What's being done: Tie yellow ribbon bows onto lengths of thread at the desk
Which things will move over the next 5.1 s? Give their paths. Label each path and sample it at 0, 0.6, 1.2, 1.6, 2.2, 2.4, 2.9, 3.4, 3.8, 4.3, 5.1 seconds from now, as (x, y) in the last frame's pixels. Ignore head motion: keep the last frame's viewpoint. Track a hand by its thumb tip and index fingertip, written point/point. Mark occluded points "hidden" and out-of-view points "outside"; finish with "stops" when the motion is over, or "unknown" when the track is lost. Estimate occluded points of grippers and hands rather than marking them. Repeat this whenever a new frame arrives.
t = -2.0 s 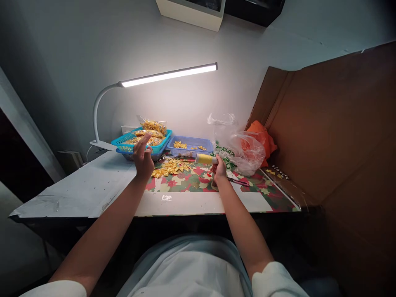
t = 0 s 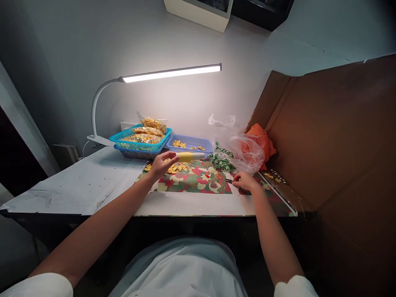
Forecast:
yellow thread spool: (188, 156) (188, 156) (189, 156) (188, 155) (189, 154) (194, 160) (299, 167) (291, 180) (283, 174) stops
red and black thread snips: (233, 182) (214, 168) (187, 165) (186, 163) (213, 161) (218, 156) (311, 156) (297, 168) (288, 162) hidden hidden
left hand: (179, 158)/(177, 157) (179, 157)/(177, 157) (180, 157)/(178, 157) (180, 157)/(177, 157) (179, 156)/(178, 158) (183, 160)/(182, 162) (182, 161)/(183, 161) (181, 161)/(180, 162) stops
right hand: (234, 185)/(234, 183) (212, 171)/(218, 174) (185, 167)/(190, 169) (184, 165)/(188, 168) (199, 162)/(209, 167) (204, 156)/(205, 160) (296, 152)/(299, 158) (288, 169)/(291, 170) (280, 163)/(283, 165) (284, 162)/(290, 163) unknown

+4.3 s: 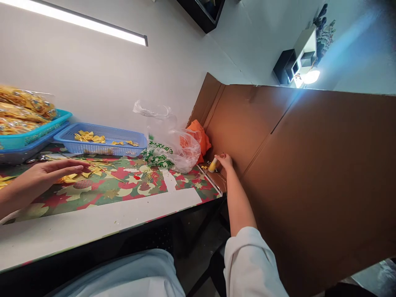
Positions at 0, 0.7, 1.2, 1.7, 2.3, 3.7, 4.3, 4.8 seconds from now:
red and black thread snips: hidden hidden hidden hidden (140, 161) (180, 180) (176, 182) (176, 182)
length of thin yellow thread: hidden hidden hidden hidden hidden hidden (50, 171) (62, 170)
left hand: (83, 168)/(86, 169) (83, 167)/(87, 170) (81, 166)/(91, 168) (82, 166)/(91, 168) (107, 183)/(107, 184) (108, 199)/(106, 201) outside (46, 169)/(44, 174)

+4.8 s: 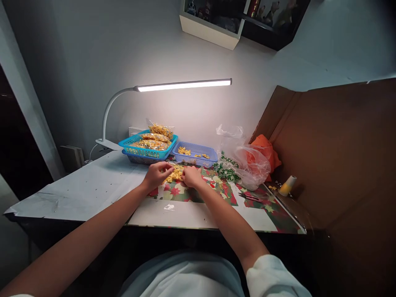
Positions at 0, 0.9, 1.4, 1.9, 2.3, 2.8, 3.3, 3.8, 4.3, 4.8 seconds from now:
length of thin yellow thread: (178, 171) (190, 155) (197, 114) (201, 108) (195, 116) (184, 127) (190, 134) (204, 132) (206, 146) (200, 177)
left hand: (175, 169)/(173, 172) (185, 189)/(182, 190) (195, 113)/(190, 117) (177, 86)/(172, 93) (187, 92)/(183, 98) (203, 110)/(198, 114) unknown
right hand: (183, 178)/(183, 180) (193, 124)/(194, 126) (199, 106)/(199, 108) (224, 127)/(223, 129) (206, 141)/(206, 132) (167, 136)/(166, 139) (183, 168)/(181, 172) (215, 188)/(213, 193) (220, 196)/(215, 203) (197, 187)/(196, 192)

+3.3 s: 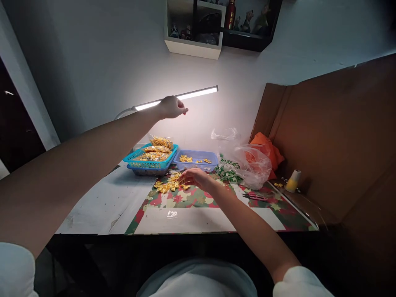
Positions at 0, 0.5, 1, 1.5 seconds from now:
length of thin yellow thread: (184, 142) (196, 138) (200, 152) (197, 181)
right hand: (182, 175)/(180, 179) (214, 191)/(213, 196) (217, 198)/(214, 205) (194, 191)/(194, 196)

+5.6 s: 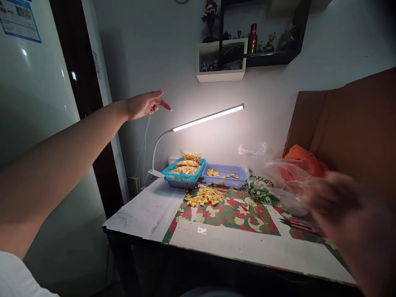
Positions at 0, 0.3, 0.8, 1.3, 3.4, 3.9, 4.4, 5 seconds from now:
length of thin yellow thread: (147, 128) (170, 136) (185, 135) (196, 141) (190, 173) (236, 159) (220, 145) (231, 145)
left hand: (163, 91)/(170, 112) (179, 96)/(188, 119) (186, 106)/(195, 128) (185, 119)/(188, 129) unknown

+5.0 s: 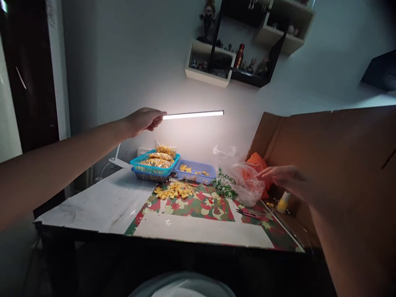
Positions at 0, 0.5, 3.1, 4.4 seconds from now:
length of thin yellow thread: (210, 144) (167, 139) (212, 92) (197, 169)
left hand: (168, 115)/(155, 119) (156, 118)/(143, 123) unknown
right hand: (270, 179)/(259, 178) (171, 158)/(186, 168) (209, 101)/(211, 100) (187, 182)/(191, 178)

